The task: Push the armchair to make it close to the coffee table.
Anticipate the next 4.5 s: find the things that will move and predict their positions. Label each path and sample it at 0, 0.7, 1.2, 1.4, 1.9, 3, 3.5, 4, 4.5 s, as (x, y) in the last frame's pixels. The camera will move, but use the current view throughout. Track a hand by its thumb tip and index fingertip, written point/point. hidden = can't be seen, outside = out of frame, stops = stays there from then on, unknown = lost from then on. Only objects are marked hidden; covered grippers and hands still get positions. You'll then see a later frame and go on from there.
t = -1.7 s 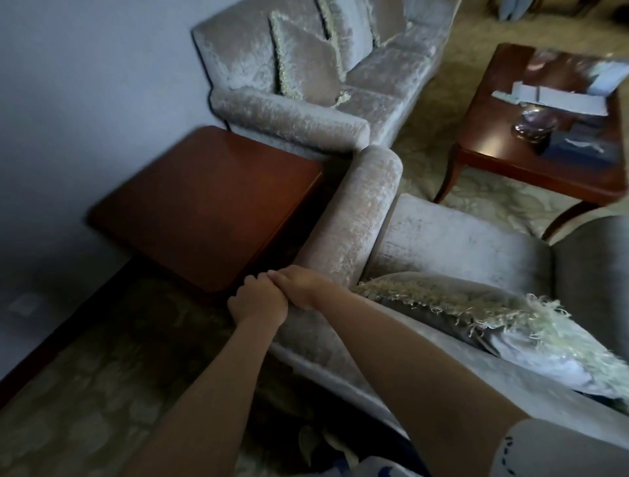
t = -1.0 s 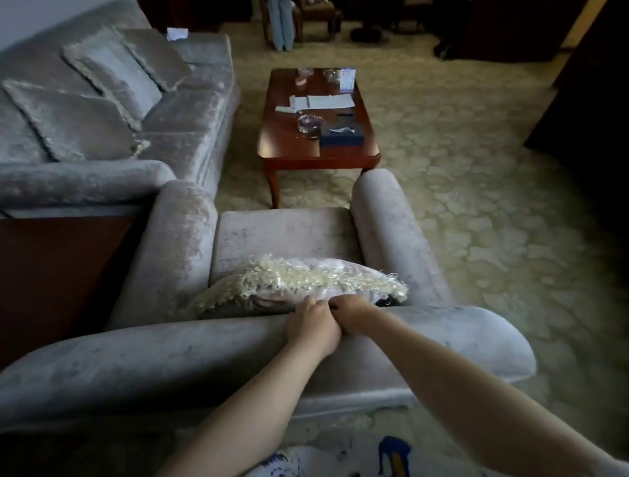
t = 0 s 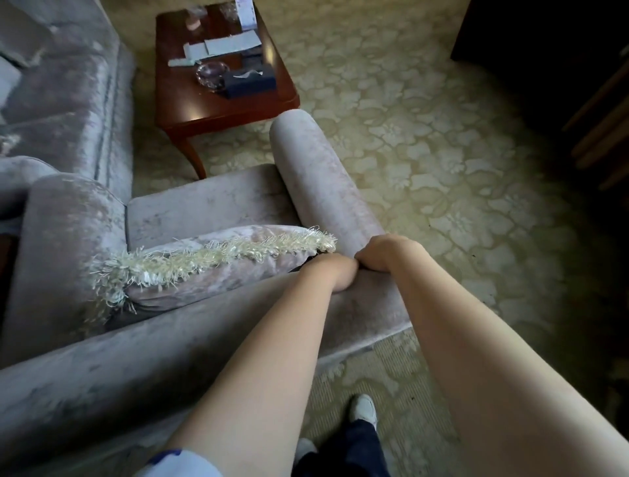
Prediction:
grey velvet armchair: (206, 236) (233, 233) (262, 255) (264, 242) (290, 201) (272, 225) (289, 221) (279, 224) (289, 219)
left hand: (342, 262)/(338, 267) (362, 271)/(351, 276) (344, 265)/(334, 269) (341, 267)/(332, 273) (329, 264)/(309, 269) (333, 259)/(335, 276) (336, 254)/(337, 271) (334, 249)/(332, 267) (340, 258)/(343, 271)
right hand: (358, 256)/(371, 250) (373, 263)/(371, 266) (353, 258)/(351, 259) (352, 236)/(351, 242) (352, 202)/(350, 208) (325, 243)/(331, 238) (330, 245)/(337, 235) (325, 247)/(334, 237) (332, 244)/(342, 233)

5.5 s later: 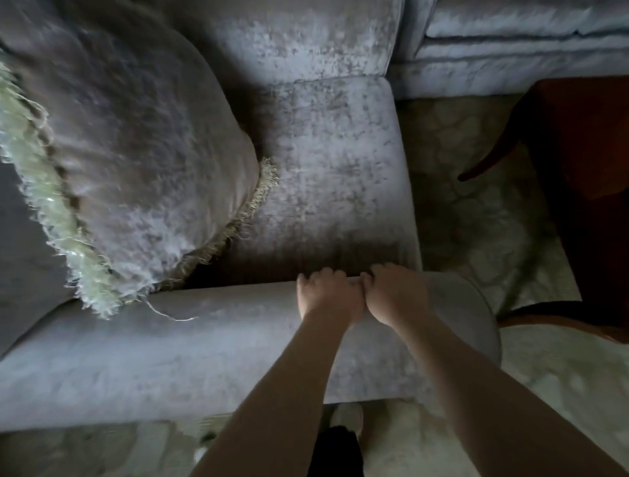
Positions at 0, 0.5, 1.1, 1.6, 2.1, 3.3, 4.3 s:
grey velvet armchair: (275, 216) (291, 221) (290, 225) (233, 227) (202, 240) (201, 254) (270, 246)
left hand: (349, 282)/(343, 279) (356, 268)/(345, 290) (356, 288)/(344, 299) (157, 325)/(154, 323) (111, 303)/(122, 302) (113, 310)/(114, 320) (348, 306)/(329, 292)
right hand: (365, 268)/(372, 278) (365, 265)/(378, 275) (367, 285)/(379, 304) (179, 301)/(200, 299) (127, 295)/(141, 314) (126, 309)/(138, 335) (365, 301)/(375, 302)

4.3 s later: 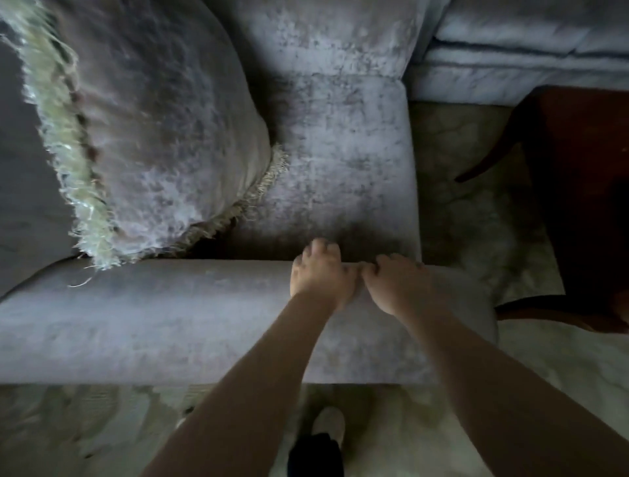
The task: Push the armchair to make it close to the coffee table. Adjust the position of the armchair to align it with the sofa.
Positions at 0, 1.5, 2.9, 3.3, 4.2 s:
grey velvet armchair: (280, 202) outside outside outside outside
left hand: (353, 261)/(334, 251) outside outside outside outside
right hand: (368, 261)/(376, 267) outside outside outside outside

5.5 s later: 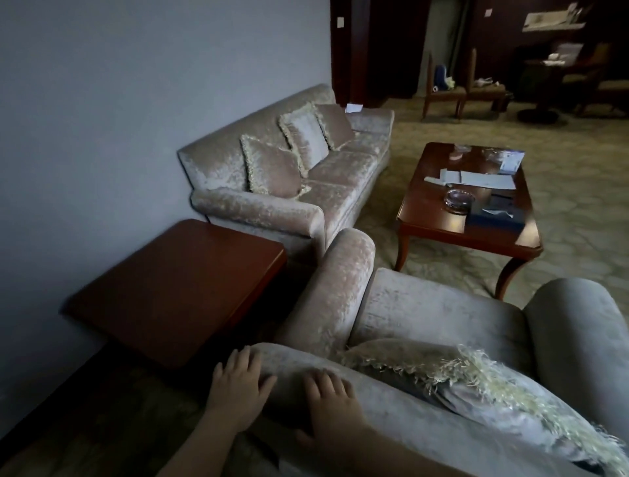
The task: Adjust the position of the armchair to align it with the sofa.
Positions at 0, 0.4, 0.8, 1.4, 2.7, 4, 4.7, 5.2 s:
grey velvet armchair: (437, 359) (383, 354) (366, 342) (367, 375) (527, 391) outside outside outside
left hand: (274, 371)/(261, 344) (268, 378)/(271, 343) (266, 379)/(268, 358) (272, 371)/(276, 346) outside outside outside outside
right hand: (291, 439)/(308, 381) (242, 421)/(294, 366) (247, 406)/(285, 375) (247, 400)/(280, 355) outside outside outside outside

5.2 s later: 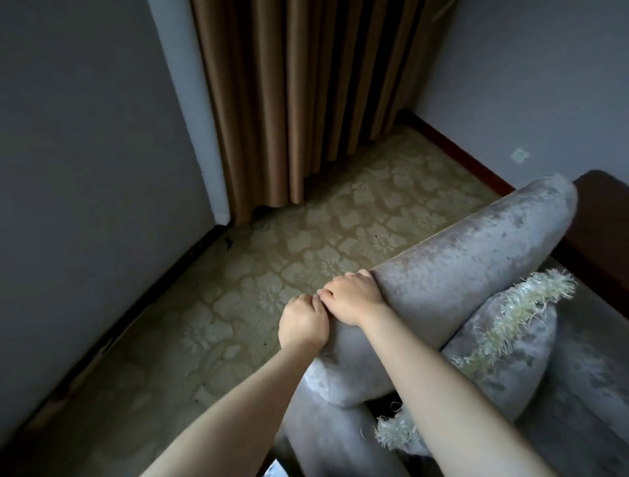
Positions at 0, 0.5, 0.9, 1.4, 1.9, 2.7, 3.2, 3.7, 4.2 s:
grey velvet armchair: (491, 349) (497, 367) (469, 375) (471, 404) (468, 353) (457, 281) (496, 286) (511, 287) (484, 297)
left hand: (312, 292)/(315, 306) (305, 318)/(309, 332) (306, 312)/(296, 315) (327, 266)/(346, 233) (396, 292)/(434, 286) (395, 257)/(431, 271) (463, 252)/(481, 264) (464, 252)/(474, 259) (480, 261)/(509, 262)
right hand: (319, 285)/(326, 293) (318, 307)/(324, 312) (330, 298)/(371, 277) (341, 290)/(403, 309) (344, 290)/(389, 315) (381, 283)/(377, 335) (386, 295)/(383, 340) (389, 312)/(404, 348) (389, 306)/(401, 343)

